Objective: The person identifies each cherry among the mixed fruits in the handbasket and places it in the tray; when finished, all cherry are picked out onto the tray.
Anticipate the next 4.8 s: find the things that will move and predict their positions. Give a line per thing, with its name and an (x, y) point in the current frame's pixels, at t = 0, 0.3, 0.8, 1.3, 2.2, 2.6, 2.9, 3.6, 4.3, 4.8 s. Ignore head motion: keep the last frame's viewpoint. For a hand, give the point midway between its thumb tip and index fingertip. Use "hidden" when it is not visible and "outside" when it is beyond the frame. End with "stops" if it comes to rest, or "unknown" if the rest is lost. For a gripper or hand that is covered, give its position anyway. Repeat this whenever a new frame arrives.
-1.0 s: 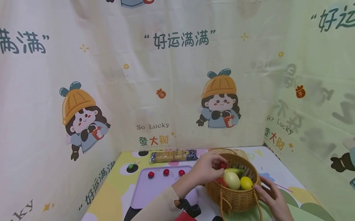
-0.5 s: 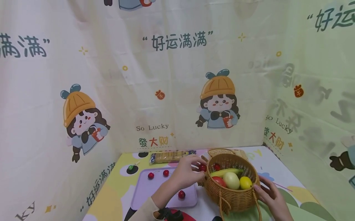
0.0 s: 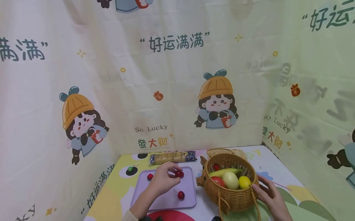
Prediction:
red cherry: (177, 174) (169, 182) (164, 189) (162, 192) hidden hidden hidden (160, 193) stops
left hand: (181, 177) (172, 186) (167, 192) (165, 196) (176, 182) (201, 170) (216, 168) (229, 172) (225, 178) (226, 178)

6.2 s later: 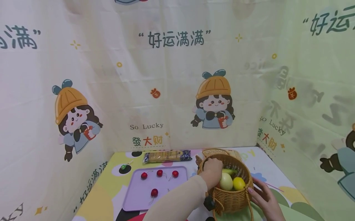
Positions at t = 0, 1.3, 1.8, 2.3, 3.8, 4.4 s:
red cherry: hidden hidden (211, 165) (206, 169) (156, 173) (144, 182)
left hand: (219, 175) (222, 171) (215, 169) (209, 172) (160, 175) (146, 184)

